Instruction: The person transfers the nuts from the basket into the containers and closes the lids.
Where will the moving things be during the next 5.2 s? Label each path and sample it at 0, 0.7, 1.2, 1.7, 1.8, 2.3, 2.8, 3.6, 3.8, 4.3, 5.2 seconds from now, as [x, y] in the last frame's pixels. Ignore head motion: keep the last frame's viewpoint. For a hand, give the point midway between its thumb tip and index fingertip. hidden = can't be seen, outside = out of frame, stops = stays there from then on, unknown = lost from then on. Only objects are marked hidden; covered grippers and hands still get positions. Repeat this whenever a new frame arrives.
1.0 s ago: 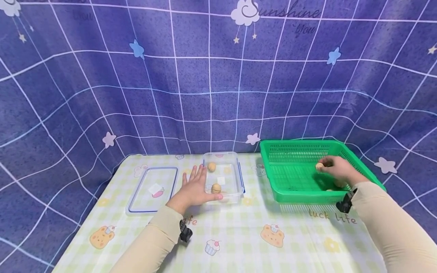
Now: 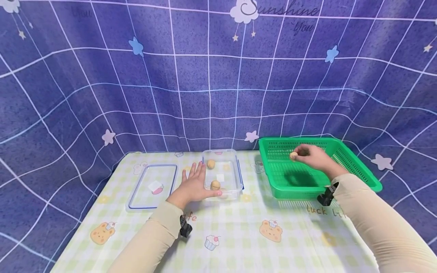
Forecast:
walnut: [294, 156] [279, 153] [266, 152] [253, 154] [251, 154] [241, 157] [236, 159] [235, 191] stops
right hand: [288, 155] [272, 151] [260, 149] [247, 152] [245, 152] [235, 155] [230, 158] [231, 164] [239, 159] [284, 153] [319, 156]

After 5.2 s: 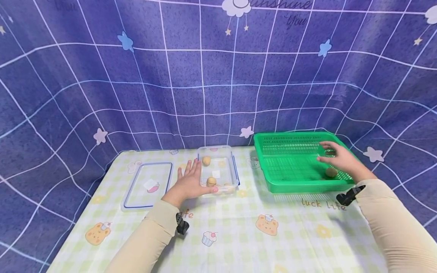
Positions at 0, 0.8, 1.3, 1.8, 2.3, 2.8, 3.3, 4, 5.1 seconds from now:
walnut: [331, 172] [331, 172] [330, 173] [323, 164] [312, 158] [296, 153] [282, 148] [262, 148] [235, 155]
right hand: [314, 151] [319, 162] [321, 170] [314, 163] [304, 156] [289, 150] [273, 145] [254, 145] [227, 153]

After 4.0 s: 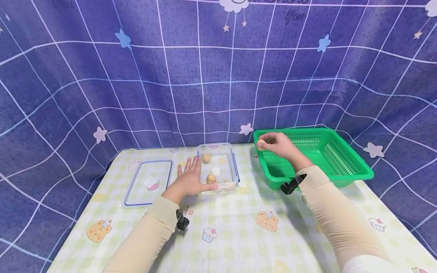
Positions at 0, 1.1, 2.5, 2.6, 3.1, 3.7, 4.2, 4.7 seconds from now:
walnut: [261, 145] [234, 152] [211, 169] stops
right hand: [253, 142] [227, 150] [290, 145] [296, 146] [312, 153] [315, 160] [313, 168] [312, 176]

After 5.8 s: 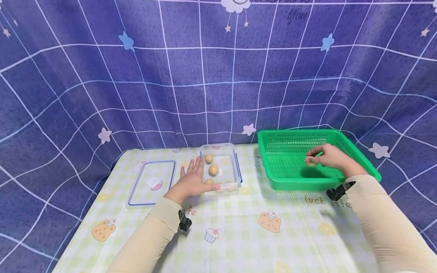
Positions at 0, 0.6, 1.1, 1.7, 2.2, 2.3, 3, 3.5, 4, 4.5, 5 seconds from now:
walnut: [310, 162] [289, 152] [273, 148] [254, 149] [240, 151] [237, 151] [208, 175] stops
right hand: [300, 158] [281, 149] [266, 145] [248, 145] [233, 147] [230, 148] [238, 147] [275, 145] [306, 150] [323, 154] [327, 161]

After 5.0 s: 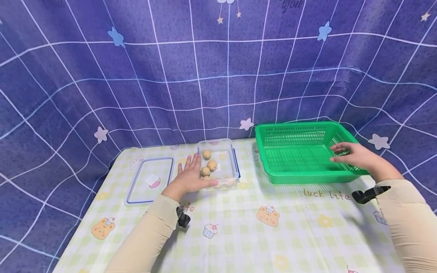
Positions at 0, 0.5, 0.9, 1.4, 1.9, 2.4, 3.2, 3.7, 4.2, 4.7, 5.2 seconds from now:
walnut: hidden hidden hidden hidden hidden [313, 159] [286, 150] [268, 145] [248, 144] [230, 148] [217, 173]
right hand: [325, 154] [327, 161] [325, 164] [329, 169] unknown

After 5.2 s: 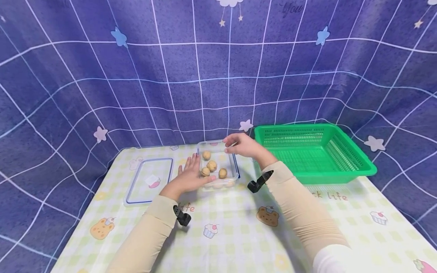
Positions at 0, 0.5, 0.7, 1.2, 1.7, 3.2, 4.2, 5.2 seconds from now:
clear plastic lid with blue seal: [150, 180] [150, 180] [150, 180] [149, 180] [149, 180] [199, 136] [205, 129] [209, 134]
left hand: [202, 165] [159, 155] [138, 155] [124, 162] [126, 165] [172, 132] [179, 130] [188, 140]
right hand: [219, 147] [194, 148] [180, 152] [162, 168] [164, 170] [215, 129] [225, 130] [222, 133]

